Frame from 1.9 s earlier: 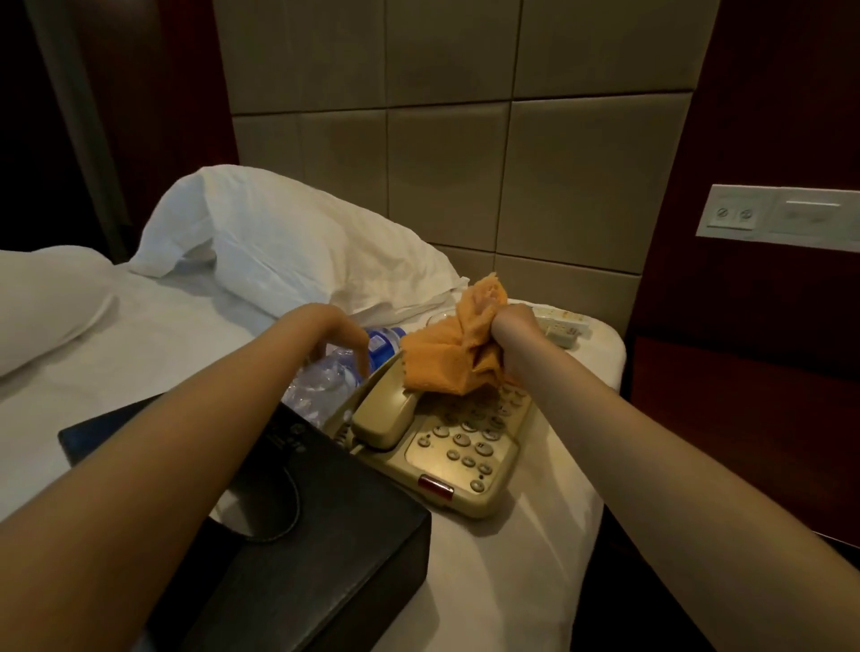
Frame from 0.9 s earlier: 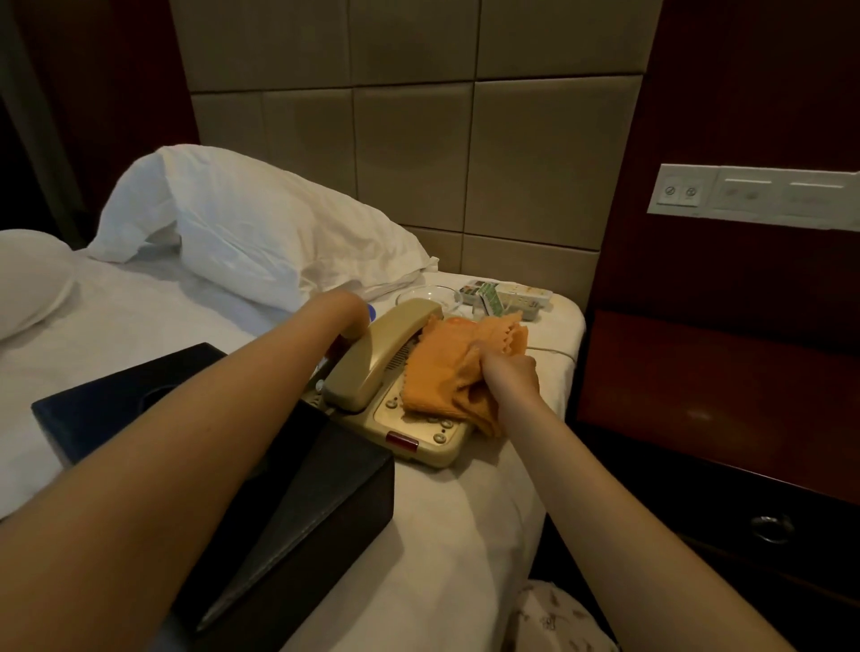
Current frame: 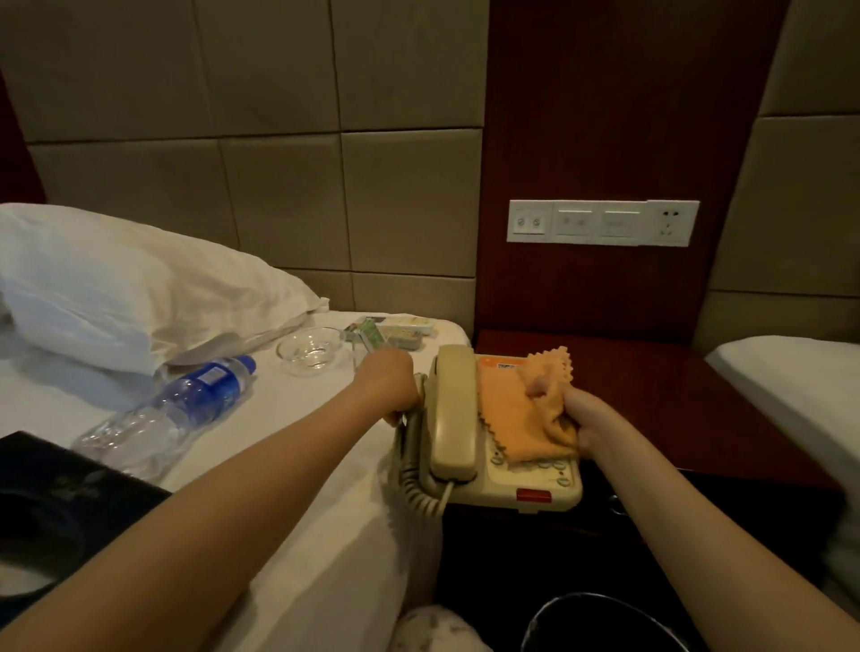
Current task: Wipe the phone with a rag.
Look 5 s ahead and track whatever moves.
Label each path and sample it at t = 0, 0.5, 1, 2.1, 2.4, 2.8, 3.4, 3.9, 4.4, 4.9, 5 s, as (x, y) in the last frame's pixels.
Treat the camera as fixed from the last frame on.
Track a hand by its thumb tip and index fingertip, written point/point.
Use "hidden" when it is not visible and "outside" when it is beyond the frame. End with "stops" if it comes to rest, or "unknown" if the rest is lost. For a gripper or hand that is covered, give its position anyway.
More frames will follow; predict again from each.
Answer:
orange rag: (527, 407) (568, 408) (577, 405) (493, 399) (507, 365) (501, 395) (481, 367) (479, 403) (534, 379) (523, 363) (527, 374)
beige corded telephone: (494, 430) (541, 430) (537, 428) (534, 430) (539, 441) (539, 436) (533, 434) stops
left hand: (409, 402)/(402, 401) (464, 403)/(451, 412) (471, 403)/(456, 423) (467, 426)/(471, 429) (470, 404)/(471, 422) (472, 396)/(470, 427) (469, 400)/(469, 424) (466, 414)/(476, 427) (465, 417)/(475, 427) (463, 405)/(472, 424) (462, 408)/(474, 425)
right hand: (520, 393)/(520, 405) (558, 382)/(572, 385) (562, 368)/(588, 376) (489, 419)/(476, 389) (501, 328)/(493, 328) (495, 368)/(479, 351) (492, 365)/(475, 350) (489, 426)/(482, 398) (470, 413)/(467, 394) (468, 387)/(462, 377) (471, 395)/(464, 382)

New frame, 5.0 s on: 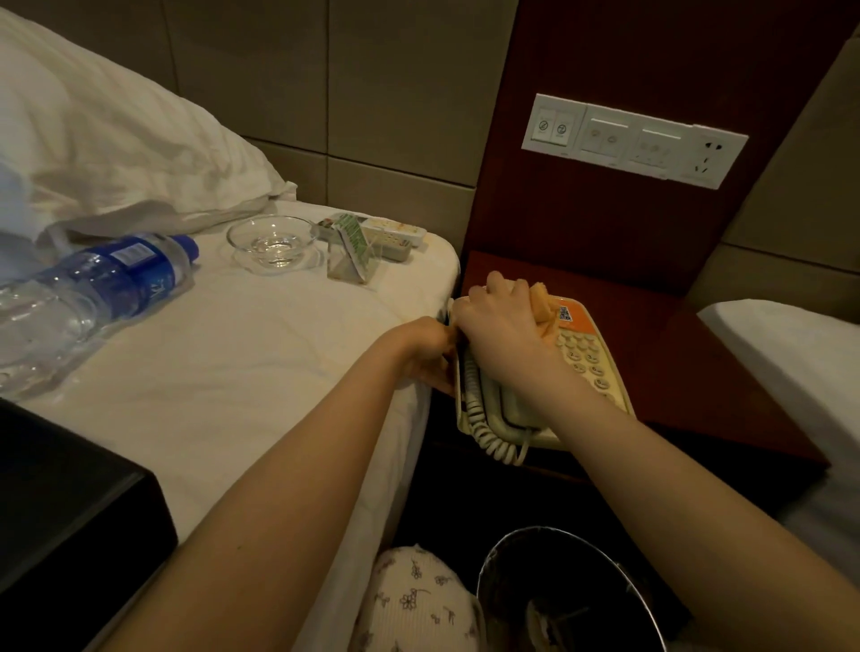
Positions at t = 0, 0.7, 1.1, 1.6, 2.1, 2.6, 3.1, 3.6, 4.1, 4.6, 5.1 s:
orange rag: (542, 307) (463, 291) (499, 271) (520, 284) (533, 322) (519, 421) (579, 402) (575, 400) (568, 325) (587, 298) (588, 278)
beige corded telephone: (543, 370) (542, 375) (532, 373) (542, 378) (545, 367) (560, 370) (544, 369) (544, 381) (541, 384) (553, 400) (553, 402)
left hand: (458, 337)/(470, 358) (459, 341)/(469, 363) (466, 338)/(469, 359) (440, 320)/(459, 359) (452, 310)/(473, 353) (472, 343)/(485, 368) (468, 330)/(448, 338) (462, 334)/(455, 342) (462, 335)/(456, 344) (470, 335)/(465, 349) (469, 338)/(465, 351)
right hand: (471, 323)/(462, 307) (484, 289)/(458, 280) (440, 306)/(436, 296) (439, 323)/(444, 314) (457, 374)/(433, 355) (477, 457)/(455, 416) (600, 445)/(585, 402) (587, 451)/(583, 406) (580, 336)/(570, 309) (616, 306)/(596, 278) (615, 278)/(598, 262)

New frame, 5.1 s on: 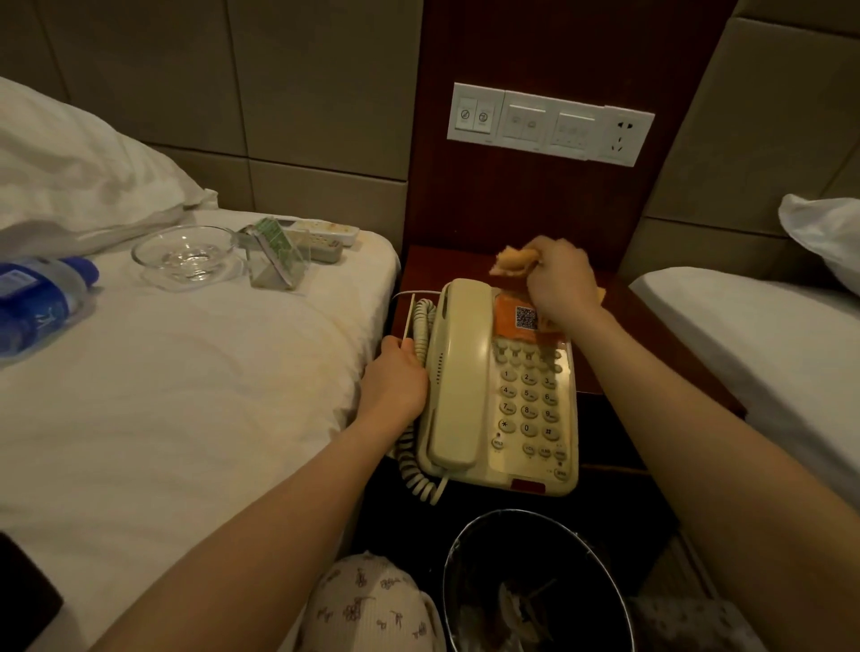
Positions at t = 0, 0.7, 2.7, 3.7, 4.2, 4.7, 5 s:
orange rag: (516, 262) (580, 335) hidden (606, 508) (545, 393) (352, 379) (273, 403)
beige corded telephone: (494, 387) (495, 383) (548, 365) (533, 383) (448, 333) (237, 317) (154, 363)
left hand: (405, 334)/(405, 347) (402, 333)/(401, 350) (426, 319)/(432, 333) (427, 332)/(427, 351) (338, 266)/(346, 306) (167, 286)/(139, 317) (64, 301)/(34, 327)
right hand: (540, 260)/(524, 245) (573, 334)/(564, 321) (538, 421)/(516, 401) (624, 410)/(575, 399) (513, 355)/(526, 357) (335, 320)/(361, 316) (260, 347)/(288, 342)

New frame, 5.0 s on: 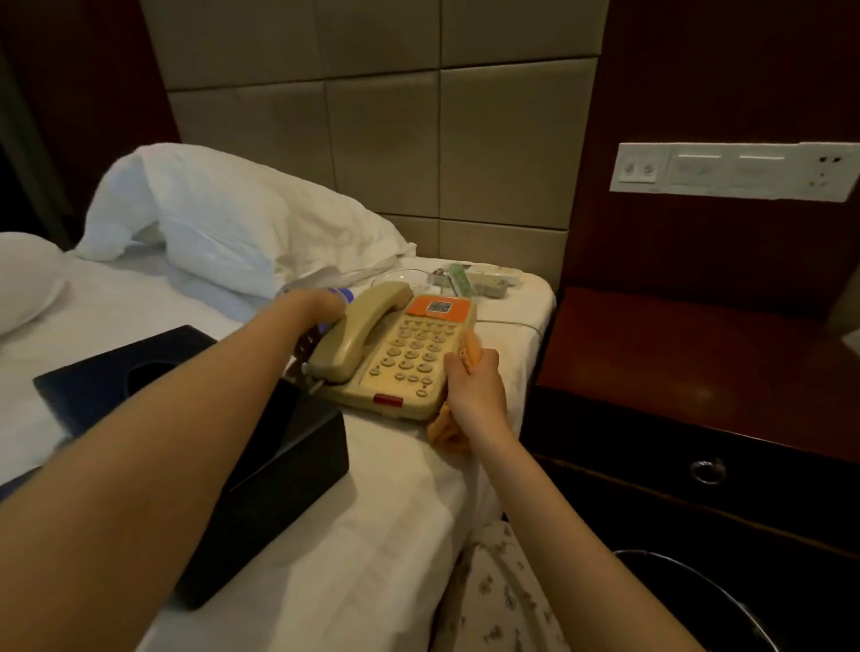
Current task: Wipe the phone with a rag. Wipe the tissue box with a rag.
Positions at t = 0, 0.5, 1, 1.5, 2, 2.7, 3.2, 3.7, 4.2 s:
orange rag: (457, 390) (393, 349) (282, 372) (282, 331) (571, 300) outside (813, 428) (707, 383) (747, 369)
beige corded telephone: (398, 350) (453, 362) stops
black tissue box: (222, 444) (222, 444) (232, 446) (240, 411) (509, 365) (743, 453) (742, 522) (767, 551) (758, 529)
left hand: (351, 311)/(333, 326) (316, 316)/(305, 326) (194, 379)/(188, 383) (199, 342)/(208, 351) (500, 291)/(494, 296) (760, 462)/(648, 433) (741, 512)/(661, 445) (776, 533)/(690, 467) (747, 519)/(699, 473)
right hand: (455, 349)/(470, 350) (382, 323)/(380, 310) (208, 405)/(265, 357) (240, 372)/(304, 356) (520, 331)/(572, 325) (786, 491)/outside (826, 449)/(839, 420) (727, 397)/(719, 367) (771, 374)/(773, 355)

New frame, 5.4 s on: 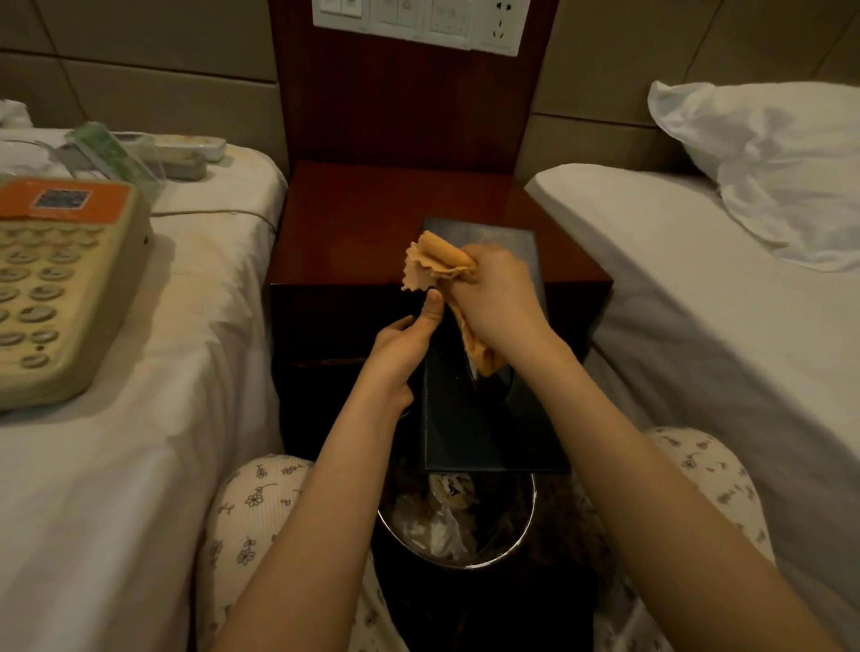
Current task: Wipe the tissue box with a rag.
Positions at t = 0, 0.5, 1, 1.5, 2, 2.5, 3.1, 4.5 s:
orange rag: (447, 276) (465, 330) (462, 360) (437, 388) (529, 326) (533, 265) (556, 337) (517, 333)
black tissue box: (486, 352) (489, 350) (488, 359) (455, 287) (438, 295) (485, 355) (483, 336) (435, 315)
left hand: (454, 275)/(432, 316) (444, 263)/(436, 308) (449, 309)/(455, 331) (420, 278)/(445, 292) (416, 280)/(421, 299) (447, 299)/(462, 311) (458, 278)/(404, 275) (492, 283)/(467, 315)
right hand: (445, 272)/(456, 283) (442, 309)/(456, 328) (424, 342)/(429, 356) (439, 398)/(433, 361) (531, 333)/(531, 309) (526, 255)/(525, 247) (527, 337)/(512, 314) (509, 321)/(508, 303)

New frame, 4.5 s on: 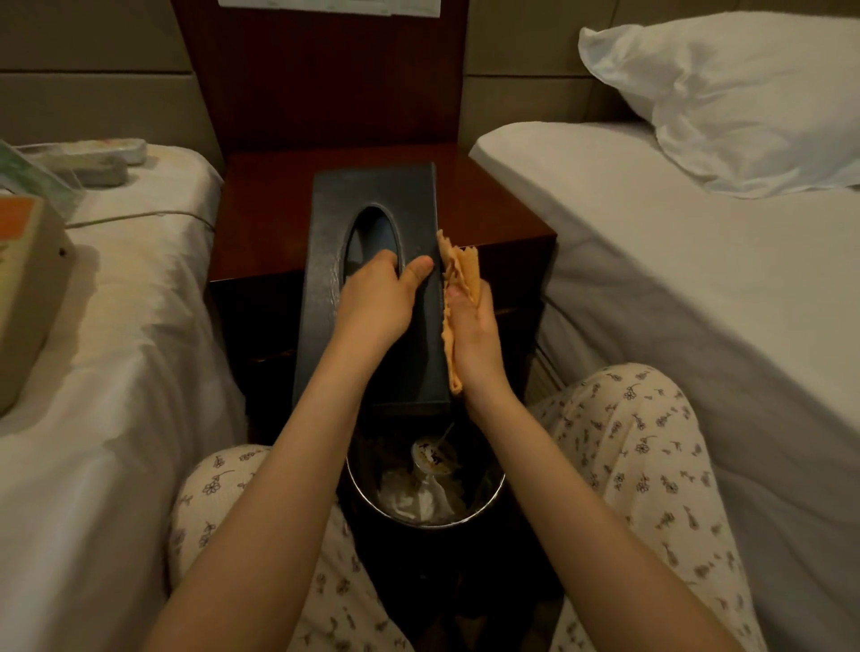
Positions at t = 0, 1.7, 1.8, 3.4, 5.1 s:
orange rag: (458, 296) (602, 281) hidden (410, 434) hidden
black tissue box: (374, 289) (455, 332) (465, 342) (397, 244) (472, 340)
left hand: (425, 249)/(403, 284) (452, 327)/(417, 350) (459, 333)/(424, 360) (473, 199)/(438, 247) (531, 254)/(529, 291)
right hand: (449, 285)/(446, 268) (534, 283)/(521, 289) unknown

